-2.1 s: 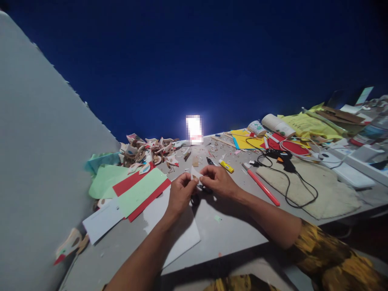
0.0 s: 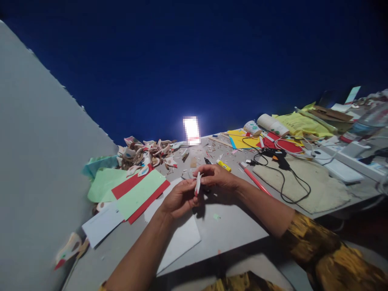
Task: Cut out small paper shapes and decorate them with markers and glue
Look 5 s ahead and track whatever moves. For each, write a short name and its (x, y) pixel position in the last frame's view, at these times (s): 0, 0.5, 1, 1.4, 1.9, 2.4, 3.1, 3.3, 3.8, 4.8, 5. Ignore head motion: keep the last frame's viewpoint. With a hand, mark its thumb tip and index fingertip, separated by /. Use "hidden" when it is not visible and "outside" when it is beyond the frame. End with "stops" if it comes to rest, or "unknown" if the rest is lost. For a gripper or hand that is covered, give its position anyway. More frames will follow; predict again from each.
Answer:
white bird-shaped paper cutout: (198, 183) (193, 174) (179, 167) (179, 167) (188, 171) (192, 174) (201, 186) (195, 184) (197, 193) stops
yellow glue tube: (224, 166) (224, 166) (224, 166) (224, 166) (224, 166) (224, 166) (224, 166) (224, 166) (224, 166) (194, 178) (195, 175)
left hand: (198, 183)/(200, 185) (191, 174)/(187, 175) (181, 169)/(176, 172) (181, 170)/(177, 172) (190, 174)/(185, 175) (192, 177)/(188, 179) (201, 190)/(200, 185) (198, 184)/(196, 180) (201, 183)/(199, 184) (187, 174)/(186, 174) (186, 173)/(187, 173)
right hand: (199, 183)/(195, 175) (202, 166)/(204, 171) unknown

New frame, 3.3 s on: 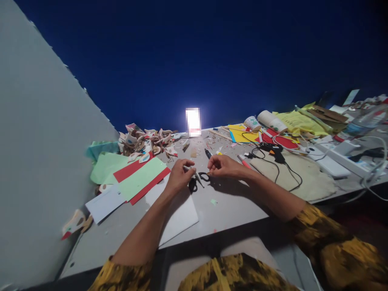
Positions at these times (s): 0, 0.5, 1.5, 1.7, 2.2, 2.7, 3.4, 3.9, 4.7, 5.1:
yellow glue tube: (219, 154) (219, 154) (194, 165) (195, 162) (200, 162) (196, 160) (200, 161) (198, 160) (198, 161) (201, 163)
left hand: (197, 171)/(196, 168) (201, 170)/(198, 171) (187, 161)/(186, 161) (187, 161)/(187, 161) (191, 165)/(193, 160) (194, 165)/(194, 161) (195, 166)/(194, 161) (195, 167)/(194, 163) (196, 167)/(196, 162) (194, 164)/(195, 163)
right hand: (210, 176)/(210, 171) (202, 169)/(201, 165) (196, 169)/(193, 168) (196, 165)/(192, 166) (201, 167)/(195, 163) (199, 169)/(196, 160) (198, 172)/(195, 163) (201, 167)/(198, 161) (200, 171)/(196, 163) (199, 174)/(194, 168)

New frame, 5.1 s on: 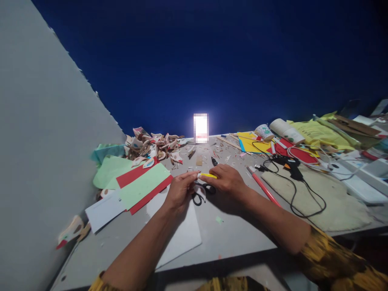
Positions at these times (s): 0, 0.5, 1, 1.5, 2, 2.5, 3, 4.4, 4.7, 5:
white bird-shaped paper cutout: (201, 192) (201, 192) (201, 192) (201, 192) (201, 192) (201, 192) (201, 192) (200, 177) (205, 177) (207, 177)
yellow glue tube: (207, 175) (207, 177) (209, 177) (228, 173) (227, 174) (233, 173) hidden (241, 178) hidden hidden
left hand: (200, 175)/(201, 173) (200, 179)/(198, 181) (198, 176)/(196, 181) (194, 169)/(192, 174) (196, 170)/(192, 175) (196, 169)/(192, 176) (196, 170)/(193, 175) (195, 170)/(193, 174) (198, 178)/(201, 181) (202, 182)/(203, 184)
right hand: (204, 186)/(199, 179) (204, 187)/(199, 182) (205, 187)/(201, 182) (226, 174)/(226, 174) (230, 170)/(233, 175) (234, 175)/(242, 178) (222, 171)/(224, 175) (210, 179)/(208, 184) (213, 179)/(213, 185) (214, 180)/(216, 185)

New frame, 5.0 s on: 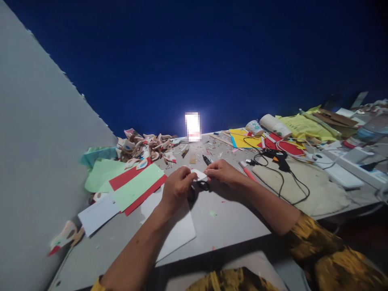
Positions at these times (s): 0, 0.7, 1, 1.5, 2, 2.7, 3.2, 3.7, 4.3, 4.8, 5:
left hand: (195, 180)/(196, 181) (197, 181)/(199, 183) (194, 179)/(201, 175) (197, 174)/(192, 182) (197, 177)/(192, 187) (197, 177)/(192, 186) (196, 174)/(192, 181) (192, 172)/(192, 179) (199, 177)/(195, 182) (189, 167)/(191, 173) (191, 171)/(188, 176)
right hand: (207, 177)/(208, 181) (207, 174)/(210, 178) (208, 170)/(211, 174) (206, 172)/(205, 178) (206, 174)/(205, 180) (206, 175)/(205, 181) (205, 172)/(205, 177) (203, 173)/(204, 177) (203, 177)/(204, 181) (204, 173)/(204, 177) (208, 168)/(207, 173)

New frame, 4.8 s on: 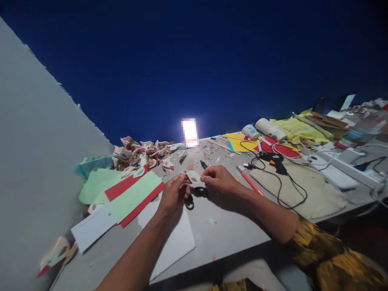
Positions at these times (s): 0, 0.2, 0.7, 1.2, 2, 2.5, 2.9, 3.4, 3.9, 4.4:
white bird-shaped paper cutout: (193, 178) (193, 181) (183, 176) (182, 176) (179, 173) (180, 171) (185, 171) stops
white marker with teal cap: hidden hidden (220, 179) (215, 173) (216, 155) (214, 167) (213, 175) (211, 177) (216, 173) (214, 174)
left hand: (187, 175)/(189, 180) (189, 178)/(186, 184) (180, 174)/(177, 178) (178, 175)/(176, 178) (177, 174)/(172, 168) (180, 174)/(175, 168) (186, 176)/(180, 170) stops
right hand: (202, 180)/(202, 184) (206, 174)/(205, 180) (220, 169)/(223, 170) (220, 191)/(217, 175) (216, 156)/(213, 153) (211, 166)/(208, 163) (205, 178)/(204, 176) (204, 179)/(202, 177) (207, 176)/(206, 174) (206, 177)/(205, 176)

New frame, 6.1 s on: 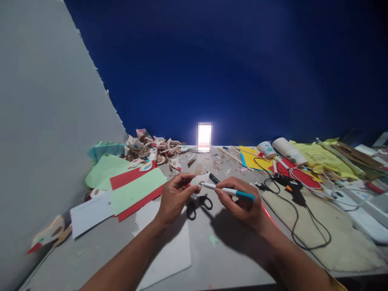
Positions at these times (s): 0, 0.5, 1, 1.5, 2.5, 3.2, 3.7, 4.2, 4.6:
white bird-shaped paper cutout: (200, 180) (200, 181) (201, 183) (201, 184) (201, 184) (208, 187) (210, 195) (206, 191) (207, 193)
white marker with teal cap: (229, 191) (232, 187) (230, 188) (230, 190) (241, 178) (224, 174) (223, 179) (243, 176) (236, 187)
left hand: (200, 186)/(195, 178) (200, 186)/(195, 178) (201, 188)/(198, 180) (201, 189)/(198, 180) (201, 188)/(197, 179) (204, 193)/(207, 186) (210, 196)/(216, 194) (206, 191)/(211, 192) (205, 192)/(211, 193)
right hand: (220, 190)/(218, 190) (222, 186)/(220, 190) (221, 189)/(219, 191) (221, 189)/(220, 192) (229, 177)/(230, 178) (219, 174)/(217, 167) (211, 182)/(212, 176) (230, 173)/(230, 175) (222, 186)/(222, 190)

